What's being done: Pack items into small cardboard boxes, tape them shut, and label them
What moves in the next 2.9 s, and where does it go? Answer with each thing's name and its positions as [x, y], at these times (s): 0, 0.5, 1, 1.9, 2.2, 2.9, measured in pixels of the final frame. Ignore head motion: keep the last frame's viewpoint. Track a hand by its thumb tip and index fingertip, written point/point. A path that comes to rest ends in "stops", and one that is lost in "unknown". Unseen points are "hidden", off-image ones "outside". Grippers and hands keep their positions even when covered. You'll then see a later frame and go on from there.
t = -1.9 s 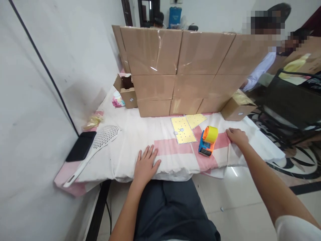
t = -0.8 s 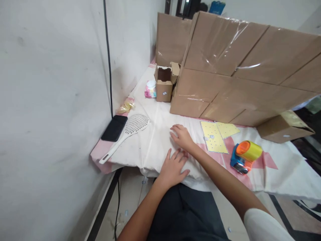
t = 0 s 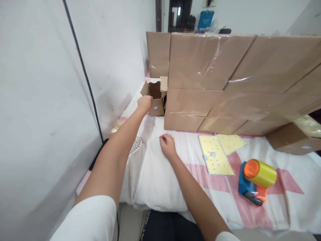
small oblong cardboard box with taped flaps: [156, 98] [127, 141] [154, 181] [171, 181] [172, 169] [171, 168]
small white and blue label sticker: [156, 108] hidden hidden [157, 196] [152, 212] [156, 210]
right hand: [161, 139]/[160, 140] [175, 145]/[171, 128] [218, 212]/[206, 164] [205, 188]/[191, 176] [205, 188]/[193, 176] [209, 188]/[196, 176]

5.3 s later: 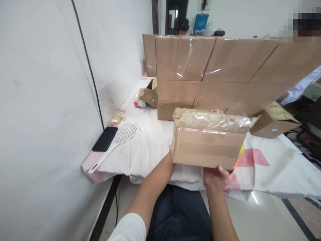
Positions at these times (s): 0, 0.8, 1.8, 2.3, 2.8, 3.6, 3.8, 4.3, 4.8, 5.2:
small oblong cardboard box with taped flaps: [208, 141] [168, 122] [168, 122] [168, 122] [167, 128] [167, 136] [167, 137] [162, 140] [164, 133] [167, 130]
pack of wet wipes: [139, 102] [139, 102] [138, 96] [128, 97] [156, 108] [177, 125] [181, 125] [177, 129] [178, 122] [181, 122]
right hand: [218, 164]/[221, 153] [186, 137]/[190, 126] [193, 161]/[191, 151] [193, 160]/[192, 152] [179, 124]/[177, 122] [189, 142]/[195, 143] [193, 142]/[197, 141] [192, 144]/[196, 142] [192, 143]/[195, 141] [194, 143]/[197, 140]

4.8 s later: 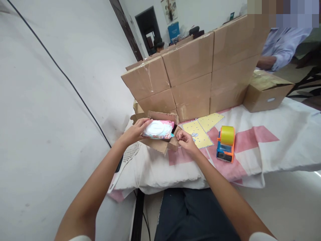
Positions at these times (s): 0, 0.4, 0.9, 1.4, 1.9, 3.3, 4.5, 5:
small oblong cardboard box with taped flaps: [158, 141] [159, 137] [157, 134] [159, 137] [158, 138] [156, 140] [158, 142] [158, 143]
pack of wet wipes: [159, 129] [165, 127] [166, 133] [169, 132] [169, 136] [157, 140] hidden hidden
left hand: [150, 136]/[153, 121] [156, 133]/[157, 114] [143, 128]/[144, 126] [171, 136]/[165, 132] [172, 139]/[163, 131] [143, 150]/[140, 142] [159, 145]/[155, 138] [158, 145]/[154, 137]
right hand: [180, 143]/[181, 140] [182, 141]/[183, 138] [182, 141]/[181, 138] [181, 141]/[181, 137] [180, 141]/[180, 138] [178, 141]/[169, 136] [215, 132]/[220, 131] [220, 136]/[219, 134]

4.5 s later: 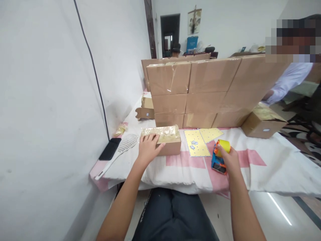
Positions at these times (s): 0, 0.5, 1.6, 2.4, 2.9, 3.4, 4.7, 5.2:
orange and blue tape dispenser with yellow roll: [220, 157] [221, 158] [219, 162] [214, 159] [214, 159] [214, 159] [211, 157] [214, 159]
left hand: [163, 143]/[160, 136] [163, 144]/[159, 135] [171, 149]/[173, 145] [213, 163]/[213, 165] [212, 171]/[212, 170] [212, 172]/[212, 170] [215, 175]/[213, 173] [215, 176]/[209, 173]
right hand: [217, 145]/[220, 145] [221, 150]/[219, 148] [217, 152]/[213, 151] [224, 152]/[214, 153] unknown

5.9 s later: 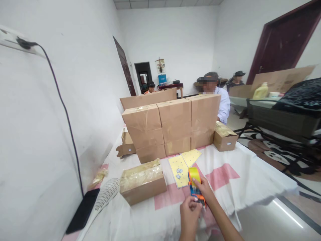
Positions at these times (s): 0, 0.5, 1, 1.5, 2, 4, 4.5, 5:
orange and blue tape dispenser with yellow roll: [196, 185] [193, 188] [198, 194] [198, 195] hidden hidden [198, 181] hidden
left hand: [203, 204]/[199, 203] [201, 204]/[199, 203] [201, 210]/[197, 208] [201, 220]/[195, 216] [203, 226]/[196, 221] [199, 215]/[198, 211] [198, 195]/[198, 199] [201, 189]/[199, 195]
right hand: [192, 179]/[191, 181] [192, 178]/[192, 182] [197, 177]/[195, 182] [198, 175]/[195, 183] unknown

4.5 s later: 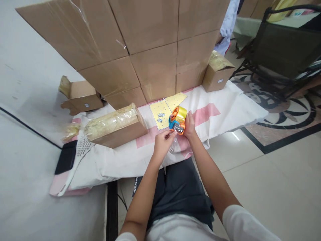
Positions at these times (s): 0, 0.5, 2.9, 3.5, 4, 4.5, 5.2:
orange and blue tape dispenser with yellow roll: [178, 120] hidden [189, 114] [186, 118] stops
strip of clear tape: hidden hidden [178, 127] [157, 144] [148, 160] [132, 166] [97, 120]
left hand: [176, 132]/[177, 135] [180, 127]/[179, 131] [179, 130]/[182, 129] [161, 148]/[162, 145] [154, 171]/[156, 165] [134, 169]/[135, 150] [126, 132]/[122, 120]

